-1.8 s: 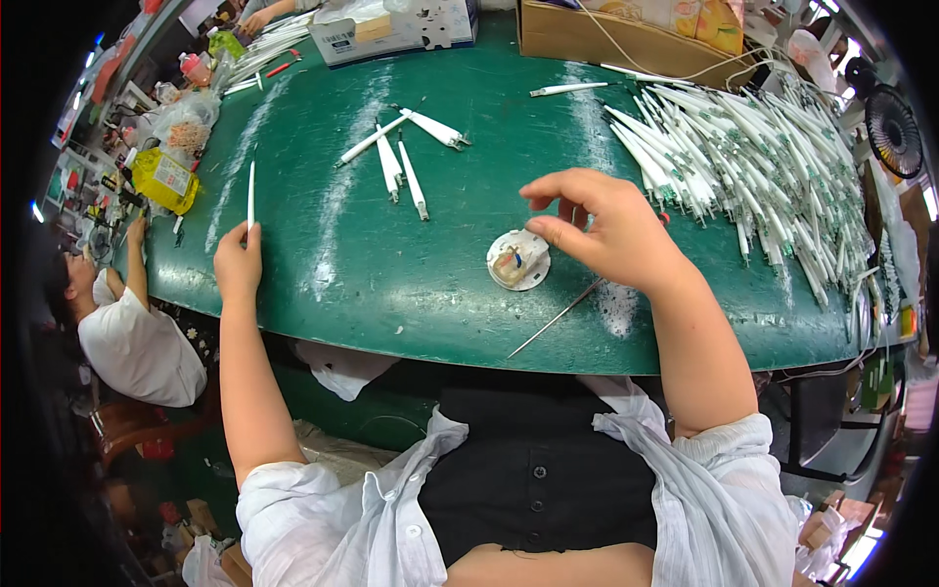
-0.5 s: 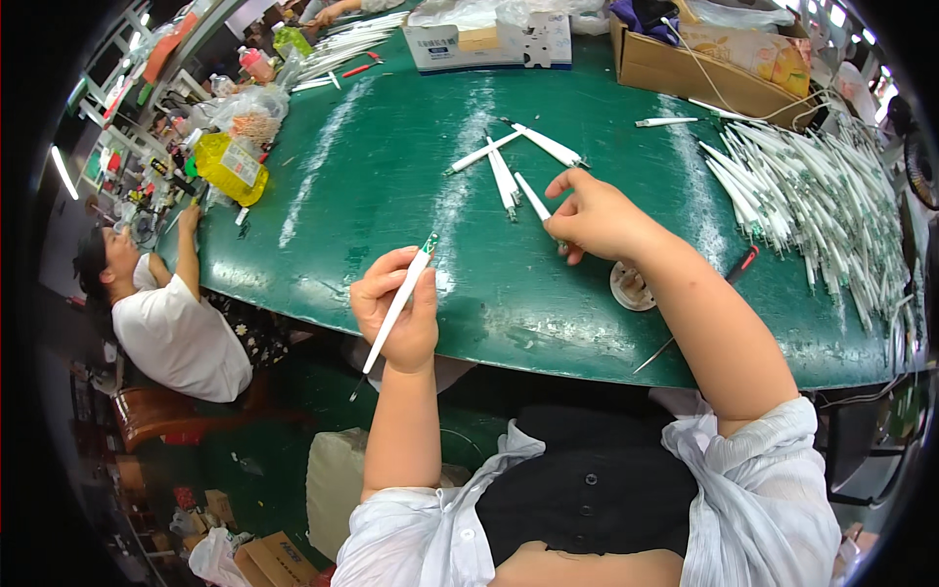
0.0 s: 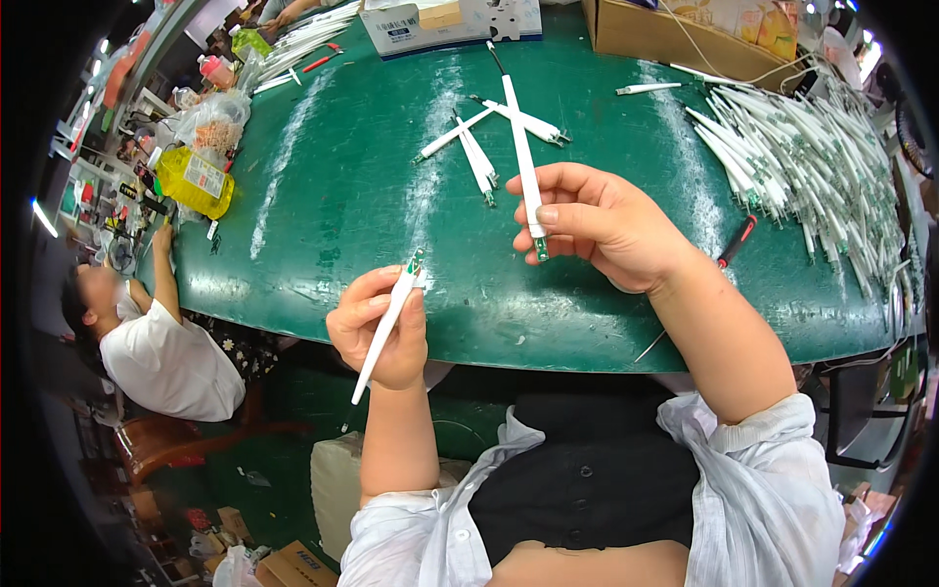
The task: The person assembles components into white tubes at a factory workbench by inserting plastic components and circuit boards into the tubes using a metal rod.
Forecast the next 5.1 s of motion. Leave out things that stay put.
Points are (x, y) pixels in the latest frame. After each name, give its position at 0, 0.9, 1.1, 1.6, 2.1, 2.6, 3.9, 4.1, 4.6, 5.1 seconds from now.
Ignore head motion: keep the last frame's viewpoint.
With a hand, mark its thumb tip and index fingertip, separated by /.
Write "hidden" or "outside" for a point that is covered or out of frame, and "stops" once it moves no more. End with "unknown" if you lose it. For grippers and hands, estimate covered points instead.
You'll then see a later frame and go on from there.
white tube with circuit board: (384, 329) (452, 355) (458, 352) (377, 262) stops
white tube with circuit board: (524, 158) (556, 204) (586, 230) (577, 192) (715, 158) (732, 351) (572, 458) (574, 454) (576, 456) (570, 462)
metal rod with red and black handle: (712, 276) (712, 276) (712, 276) (712, 276) (712, 276) (712, 276) (642, 429) (627, 452) (631, 456) (623, 467)
left hand: (416, 295)/(379, 301) (459, 297)/(454, 315) (459, 290)/(452, 303) (358, 258)/(362, 232) (618, 287)/(609, 227) (673, 416)/(687, 348) (557, 455)/(563, 435) (560, 451)/(567, 435) (561, 452)/(564, 439) (568, 463)/(563, 452)
right hand: (539, 209)/(511, 190) (527, 240)/(522, 207) (520, 265)/(530, 226) (532, 217)/(533, 189) (665, 204)/(672, 187) (706, 338)/(681, 274) unknown

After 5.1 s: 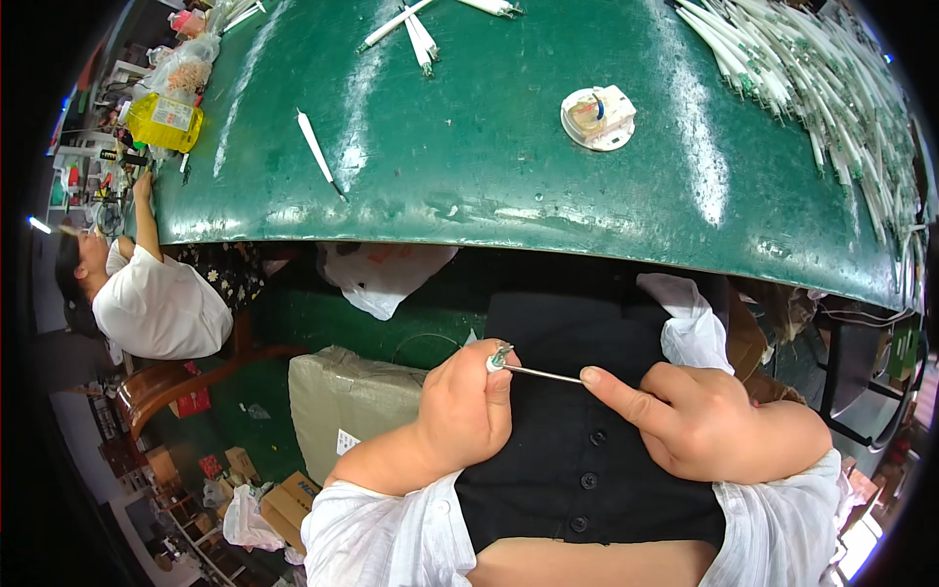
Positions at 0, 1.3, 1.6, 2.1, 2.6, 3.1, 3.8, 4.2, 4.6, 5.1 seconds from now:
white tube with circuit board: (496, 362) (486, 281) (482, 299) (489, 300) (443, 259) (474, 310) (493, 324) (520, 291) (564, 324) (581, 336)
metal rod with red and black handle: (580, 382) (599, 306) (590, 319) (586, 316) (583, 364) (584, 332) (586, 334) (698, 325) (616, 410) (630, 422)
left hand: (511, 369)/(507, 355) (486, 287)/(501, 252) (476, 307)/(519, 260) (461, 287)/(539, 276) (435, 259)/(454, 218) (469, 316)/(501, 264) (475, 318)/(553, 308) (512, 304)/(540, 257) (560, 340)/(580, 272) (578, 359)/(592, 292)
right hand: (646, 408)/(592, 380) (648, 333)/(607, 303) (640, 347)/(598, 321) (637, 346)/(595, 318) (634, 367)/(596, 354) (632, 359)/(591, 332) (628, 357)/(591, 332) (638, 340)/(639, 300) (617, 349)/(620, 349) (625, 364)/(631, 361)

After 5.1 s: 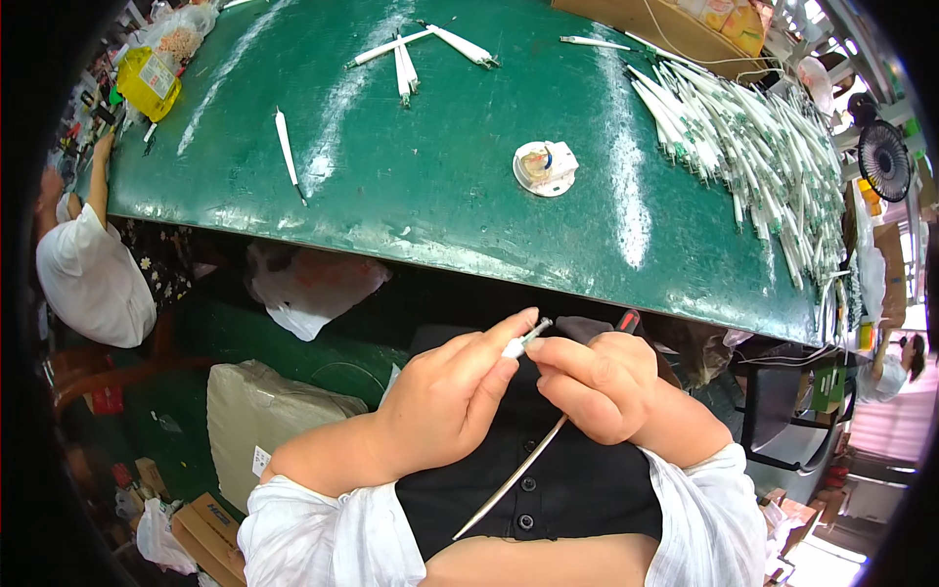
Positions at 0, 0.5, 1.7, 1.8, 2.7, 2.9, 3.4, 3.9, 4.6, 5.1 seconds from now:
white tube with circuit board: (514, 348) (525, 358) (517, 360) (516, 359) (419, 326) (417, 327) (422, 335) (432, 328) (419, 298) (419, 321)
metal rod with red and black handle: (560, 423) (554, 433) (566, 406) (555, 395) (528, 352) (527, 351) (523, 359) (514, 358) (540, 342) (511, 345)
left hand: (511, 368)/(525, 309) (517, 369)/(538, 325) (513, 381)/(529, 324) (510, 380)/(528, 325) (414, 332)/(443, 306) (414, 335)/(440, 304) (451, 336)/(441, 325) (454, 335)/(454, 337) (429, 309)/(454, 276) (425, 328)/(444, 296)
right hand: (552, 375)/(558, 370) (560, 378)/(574, 390) (559, 370)/(548, 349) (556, 369)/(548, 351) (550, 372)/(519, 329) (552, 371)/(520, 326) (547, 383)/(515, 337) (523, 376)/(499, 347) (539, 359)/(516, 321) (557, 372)/(507, 329)

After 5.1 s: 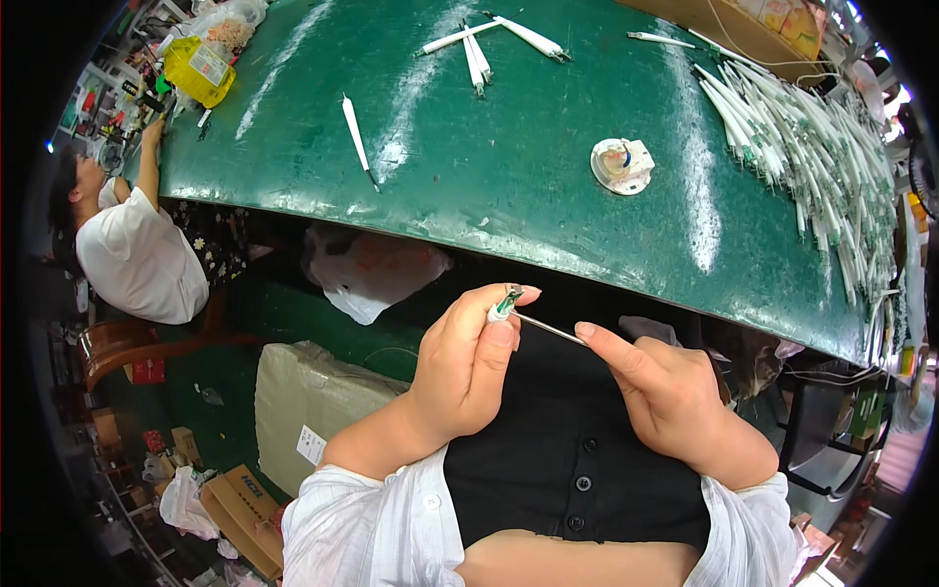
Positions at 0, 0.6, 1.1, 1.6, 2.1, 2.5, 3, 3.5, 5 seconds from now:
white tube with circuit board: (497, 314) (505, 316) (513, 318) (511, 317) (507, 295) (521, 290) (526, 290) (525, 306) (585, 347)
metal rod with red and black handle: (584, 343) (587, 348) (587, 347) (573, 352) (594, 344) (601, 349) (597, 359) (596, 366) (617, 397)
left hand: (503, 322)/(523, 290) (511, 322)/(519, 293) (518, 320)/(521, 287) (523, 334)/(546, 290) (503, 303)/(522, 286) (516, 294)/(530, 284) (522, 296)/(540, 297) (526, 317)/(530, 317) (578, 357)/(575, 362)
right hand: (624, 373)/(584, 327) (630, 381)/(587, 334) (630, 389)/(590, 334) (578, 379)/(552, 330) (598, 366)/(578, 326) (609, 362)/(598, 349) (601, 373)/(583, 353) (597, 377)/(583, 366) (608, 346)/(616, 337)

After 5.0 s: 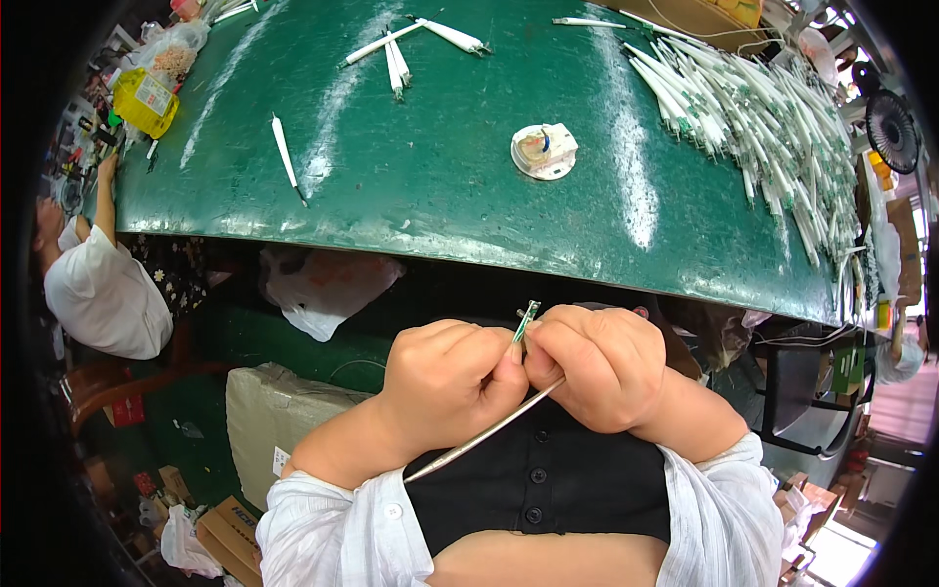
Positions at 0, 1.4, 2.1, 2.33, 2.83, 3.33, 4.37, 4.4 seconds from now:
white tube with circuit board: (516, 338) (512, 338) (500, 333) (508, 342) (473, 311) (507, 336) (483, 303) (456, 280)
metal rod with red and black handle: (555, 386) (552, 347) (590, 328) (541, 325) (580, 392) (546, 357) (524, 407) (503, 439)
left hand: (511, 349)/(508, 354) (506, 354)/(512, 354) (500, 345)/(501, 352) (501, 357)/(503, 356) (473, 317)/(481, 327) (501, 349)/(503, 347) (479, 322)/(478, 324) (467, 309)/(468, 311)
right hand: (540, 335)/(544, 324) (529, 347)/(539, 328) (535, 344)/(544, 322) (524, 343)/(531, 324) (525, 378)/(529, 362) (519, 340)/(527, 322) (509, 390)/(507, 365) (502, 412)/(500, 390)

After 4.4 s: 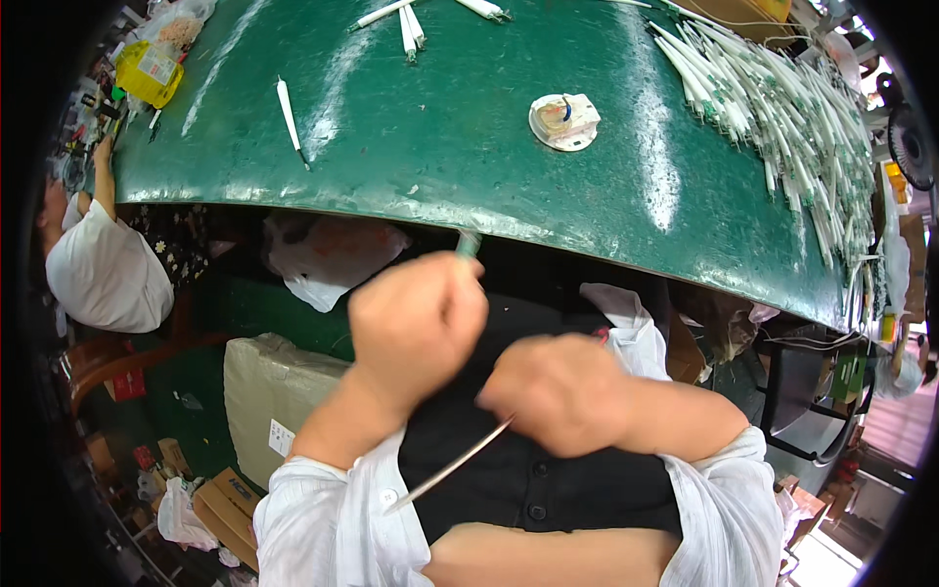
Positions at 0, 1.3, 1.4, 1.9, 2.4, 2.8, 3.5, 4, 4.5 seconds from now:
white tube with circuit board: (465, 252) (513, 308) (516, 314) (509, 307) (469, 287) (245, 136) (500, 253) (498, 256) (399, 203)
metal rod with red and black handle: (506, 424) (593, 295) (596, 296) (567, 325) (581, 322) (650, 297) (625, 206) (620, 225) (703, 163)
left hand: (475, 284)/(476, 286) (511, 317)/(509, 309) (515, 326)/(512, 317) (525, 329)/(511, 321) (473, 292)/(467, 296) (239, 140)/(240, 134) (500, 251)/(531, 248) (490, 253)/(509, 228) (298, 78)/(300, 57)
right hand: (506, 395)/(507, 372) (527, 309)/(530, 295) (528, 317)/(532, 303) (532, 314)/(534, 295) (557, 314)/(559, 304) (609, 292)/(612, 292) (546, 222)/(553, 192) (546, 242)/(551, 190) (695, 156)/(657, 129)

